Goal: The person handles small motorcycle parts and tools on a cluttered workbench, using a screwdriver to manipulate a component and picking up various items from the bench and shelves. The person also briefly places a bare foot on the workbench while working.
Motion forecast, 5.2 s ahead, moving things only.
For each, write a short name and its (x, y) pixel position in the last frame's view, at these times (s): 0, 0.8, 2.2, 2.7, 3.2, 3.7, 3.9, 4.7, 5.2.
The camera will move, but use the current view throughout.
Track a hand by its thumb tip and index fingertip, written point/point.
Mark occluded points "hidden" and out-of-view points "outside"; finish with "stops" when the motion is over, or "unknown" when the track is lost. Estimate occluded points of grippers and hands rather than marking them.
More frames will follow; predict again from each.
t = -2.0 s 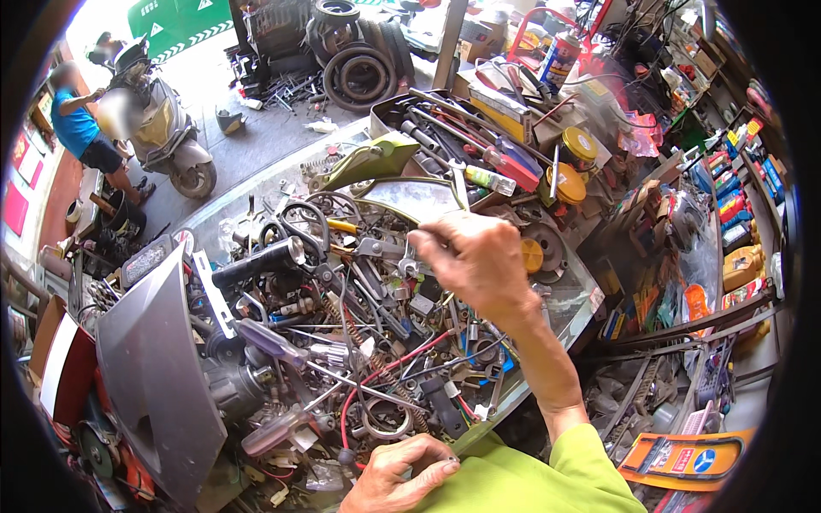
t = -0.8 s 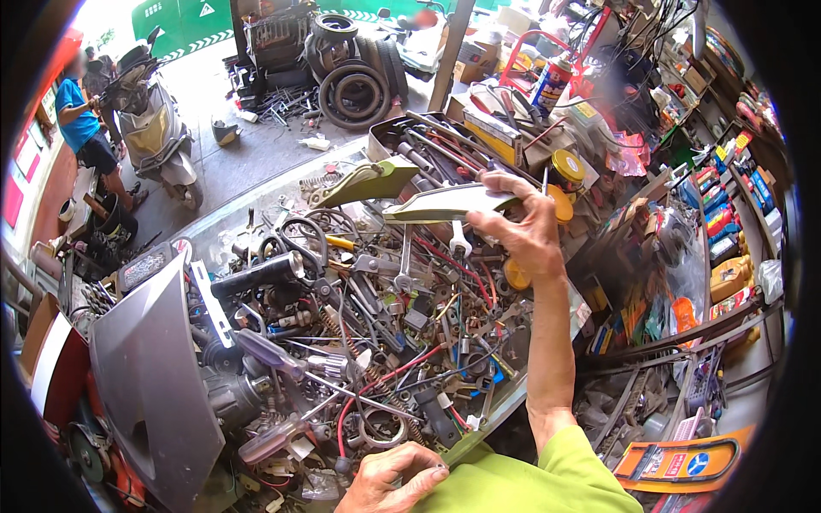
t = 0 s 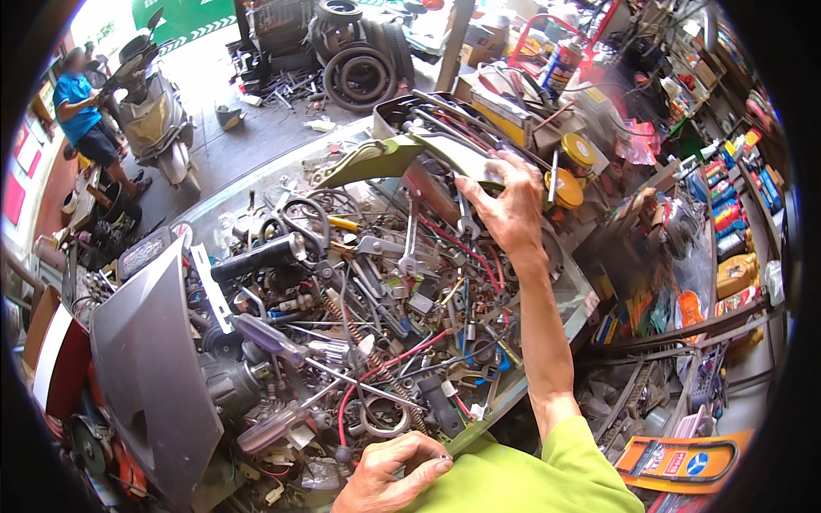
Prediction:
black flashlight with silver head: (257, 259) (256, 257) (484, 142) stops
bunch of scissors, yellow-handled pliers and screwdriver: (321, 265) (321, 265) (325, 270) (312, 282) (284, 288) (261, 325) (281, 323) stops
right hand: (460, 182)/(490, 162) (285, 264)/(277, 237) (350, 269)/(369, 236) (325, 300)/(340, 269) (300, 334)/(298, 293) (287, 382)/(273, 347) (319, 361)/(301, 343) (392, 297)/(376, 286) (395, 244)/(386, 245)

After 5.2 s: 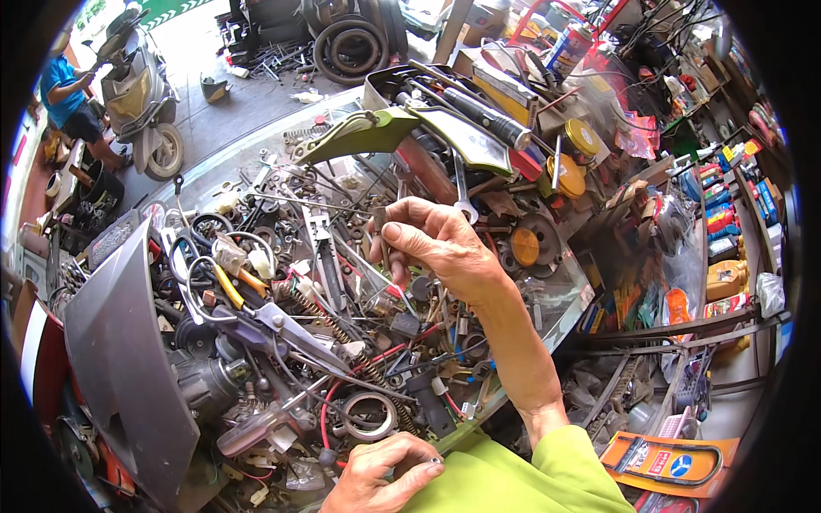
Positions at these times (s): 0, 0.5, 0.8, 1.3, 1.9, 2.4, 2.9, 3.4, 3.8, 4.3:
short dark metal rod: (382, 239) (412, 224) (406, 200) (692, 241) (524, 354) (490, 319) hidden hidden hidden hidden
small silver metal sleeve: (437, 460) (438, 460) (437, 468) (432, 463) (600, 298) hidden hidden hidden hidden hidden
left hand: (439, 461)/(438, 457) (438, 461)/(439, 458) (442, 466)/(443, 464) (437, 456)/(433, 462) (608, 298)/(588, 304) (547, 241)/(540, 239) (508, 229)/(504, 225) (500, 226)/(496, 220) (499, 226)/(496, 217) (507, 244)/(503, 233)
right hand: (385, 229)/(374, 229) (411, 229)/(412, 203) (410, 223)/(413, 176) (688, 262)/(702, 218) (528, 355)/(524, 352) (488, 317)/(489, 317) (443, 282)/(445, 283) (428, 278)/(430, 279) (432, 272)/(432, 270) (486, 330)/(487, 336)

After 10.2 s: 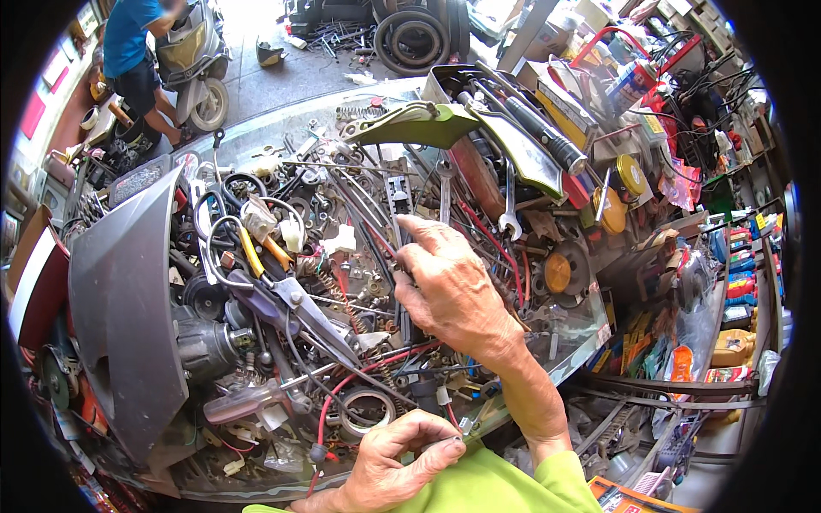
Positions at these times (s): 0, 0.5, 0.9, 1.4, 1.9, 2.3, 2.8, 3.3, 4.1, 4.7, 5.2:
small silver metal sleeve: (458, 440) (457, 439) (457, 440) (458, 439) (453, 437) (453, 437) (456, 438) (464, 448) (470, 453) (468, 455) (473, 466)
small metal nut: hidden hidden hidden (407, 253) (381, 301) hidden hidden hidden hidden hidden hidden
left hand: (454, 441)/(453, 434) (452, 440)/(452, 432) (453, 441)/(454, 432) (453, 440)/(453, 432) (459, 439)/(461, 431) (457, 435)/(458, 430) (458, 435)/(459, 432) (462, 449)/(462, 443) (470, 456)/(469, 449) (469, 463)/(466, 453) (475, 471)/(474, 460)
right hand: (401, 278)/(400, 252) (372, 287)/(361, 268) (356, 300)/(355, 294) (409, 276)/(416, 260) (391, 311)/(397, 295) (369, 332)/(390, 293) (427, 299)/(431, 267) (448, 284)/(446, 272) (413, 343)/(411, 283) (471, 306)/(467, 272) (483, 271)/(494, 248)

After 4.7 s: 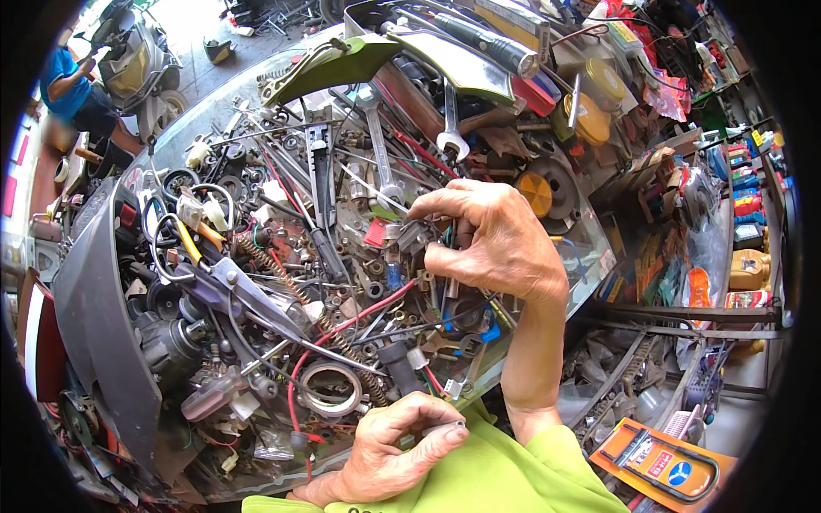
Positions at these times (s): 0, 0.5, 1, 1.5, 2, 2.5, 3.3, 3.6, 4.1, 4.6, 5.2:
small silver metal sleeve: (458, 425) (465, 437) (467, 438) (470, 440) (473, 445) (473, 442) (466, 436) (463, 437) (472, 433) (468, 429) (476, 447)
left hand: (460, 435)/(456, 422) (468, 443)/(467, 430) (475, 446)/(473, 432) (476, 449)/(473, 436) (478, 455)/(476, 442) (480, 453)/(479, 440) (470, 434)/(470, 432) (470, 434)/(470, 431) (476, 438)/(480, 425) (468, 439)/(475, 421) (476, 457)/(489, 438)
right hand: (433, 250)/(420, 212) (440, 207)/(450, 179) (423, 250)/(432, 238) (413, 279)/(404, 263) (427, 256)/(424, 244) (445, 252)/(437, 238) (400, 254)/(411, 248) (416, 264)/(434, 260) (570, 265)/(577, 264) (543, 264)/(551, 261) (438, 300)/(432, 281)

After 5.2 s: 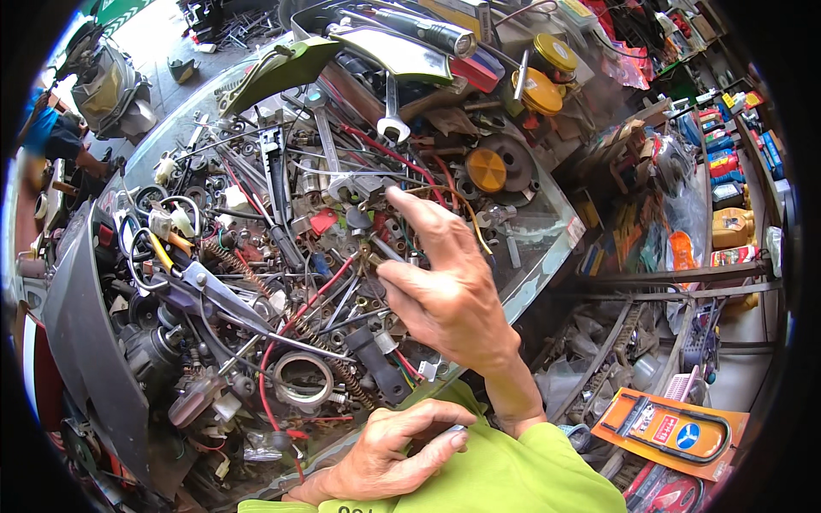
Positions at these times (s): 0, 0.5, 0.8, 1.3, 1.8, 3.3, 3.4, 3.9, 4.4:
small silver metal sleeve: (458, 428) (455, 421) (454, 415) (453, 413) (464, 424) (474, 449) (475, 447) (469, 440) (468, 438)
left hand: (459, 439)/(470, 419) (457, 432)/(466, 412) (458, 426)/(464, 408) (458, 423)/(464, 407) (468, 438)/(477, 416) (479, 461)/(488, 439) (477, 460)/(486, 439) (473, 451)/(484, 429) (472, 450)/(481, 428)
right hand: (398, 283)/(389, 265) (368, 272)/(355, 256) (373, 256)/(365, 237) (375, 275)/(362, 255) (372, 259)/(366, 244) (398, 324)/(392, 305) (396, 327)/(390, 306) (430, 320)/(424, 301) (395, 333)/(389, 313)

